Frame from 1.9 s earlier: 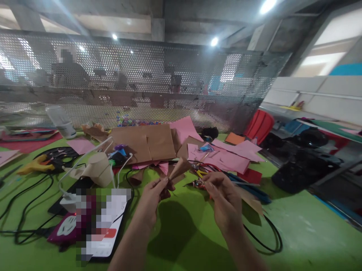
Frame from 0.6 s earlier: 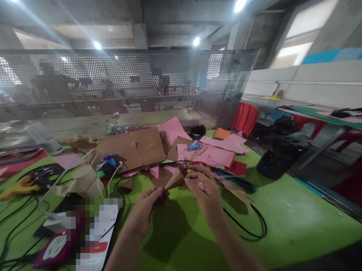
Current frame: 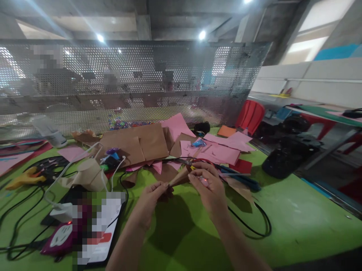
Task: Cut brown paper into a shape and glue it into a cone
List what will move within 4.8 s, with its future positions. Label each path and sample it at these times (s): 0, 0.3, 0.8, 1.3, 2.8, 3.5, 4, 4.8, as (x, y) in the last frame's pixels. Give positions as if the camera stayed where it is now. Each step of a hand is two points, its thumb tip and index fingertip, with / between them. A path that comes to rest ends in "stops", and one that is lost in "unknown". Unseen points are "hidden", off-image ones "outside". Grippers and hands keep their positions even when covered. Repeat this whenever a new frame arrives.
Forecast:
brown paper cone: (180, 177) (180, 178) (187, 180) (188, 178) (181, 175) (175, 165) (178, 167) (177, 168)
left hand: (170, 183)/(172, 191) (170, 183)/(172, 190) (173, 184)/(174, 194) (173, 184)/(174, 192) (170, 183)/(171, 189) (165, 177)/(168, 181) (166, 176)/(168, 181) (168, 177)/(169, 186)
right hand: (191, 174)/(190, 177) (186, 177)/(187, 180) (181, 182)/(180, 183) (183, 180)/(181, 180) (187, 178)/(187, 179) (177, 168)/(176, 169) (180, 170)/(179, 170) (181, 168)/(181, 171)

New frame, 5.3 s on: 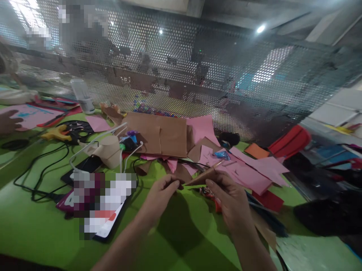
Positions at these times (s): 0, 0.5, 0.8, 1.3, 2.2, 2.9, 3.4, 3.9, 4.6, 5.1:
left hand: (181, 182)/(185, 185) (180, 184)/(181, 188) (177, 181)/(179, 186) (184, 186)/(184, 194) stops

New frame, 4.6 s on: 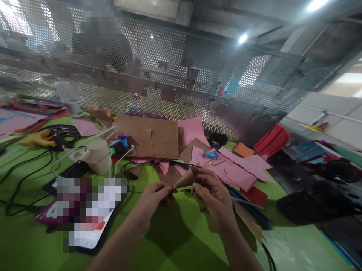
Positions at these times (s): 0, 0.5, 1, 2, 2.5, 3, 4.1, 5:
left hand: (174, 187)/(172, 195) (175, 187)/(173, 195) (174, 188)/(172, 195) (176, 186)/(178, 187) (169, 183)/(169, 187) (173, 185)/(172, 193) (173, 189)/(174, 189) (173, 186)/(171, 186)
right hand: (195, 183)/(193, 181) (196, 181)/(195, 184) (197, 181)/(194, 182) (192, 182)/(192, 188) (191, 182)/(192, 189) (193, 180)/(192, 184) (194, 179)/(193, 184) (213, 183)/(213, 179)

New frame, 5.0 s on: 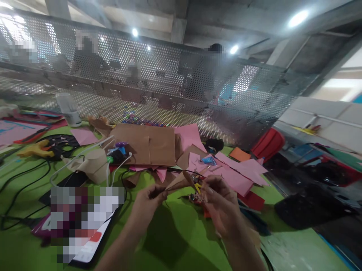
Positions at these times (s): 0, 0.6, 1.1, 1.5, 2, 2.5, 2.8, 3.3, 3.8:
brown paper cone: (179, 182) (181, 184) (183, 184) (182, 193) (178, 197) stops
left hand: (169, 193)/(168, 193) (169, 195)/(168, 195) (171, 195)/(169, 196) (171, 205)/(175, 181) (173, 204)/(179, 190) (174, 203)/(178, 188) (174, 201)/(177, 184) (176, 201)/(179, 189) (176, 203)/(178, 198)
right hand: (206, 188)/(206, 184) (191, 188)/(191, 188) (203, 180)/(201, 185) (191, 188)/(192, 190) (187, 195)/(185, 186) (181, 201)/(183, 183) (180, 199)/(177, 195) (180, 197)/(179, 198) (180, 195)/(181, 197)

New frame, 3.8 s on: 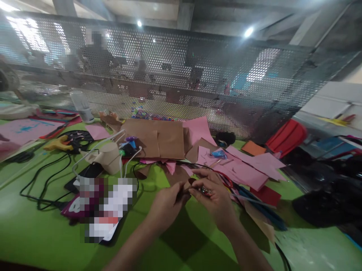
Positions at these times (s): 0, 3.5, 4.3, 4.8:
brown paper cone: (187, 187) (201, 199) (189, 162) (186, 176)
left hand: (187, 195)/(189, 190) (198, 223)/(203, 209) (190, 168)/(192, 161) (191, 184)/(192, 170)

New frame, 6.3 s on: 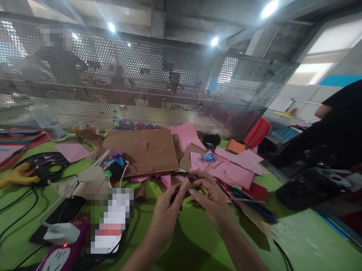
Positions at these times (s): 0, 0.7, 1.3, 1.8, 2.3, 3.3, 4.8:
brown paper cone: (187, 185) (186, 198) (179, 181) (178, 183) (175, 183) (174, 188) (173, 189)
left hand: (186, 190)/(189, 183) (180, 194)/(185, 191) (177, 183)/(177, 184) (181, 187)/(182, 183) (180, 188)/(180, 180) (186, 193)/(185, 192) (181, 191)/(180, 186)
right hand: (192, 188)/(191, 192) (189, 195)/(189, 199) (187, 187)/(183, 181) (190, 185)/(187, 181) (188, 191)/(185, 185) (187, 192)/(185, 190) (242, 197)/(237, 196)

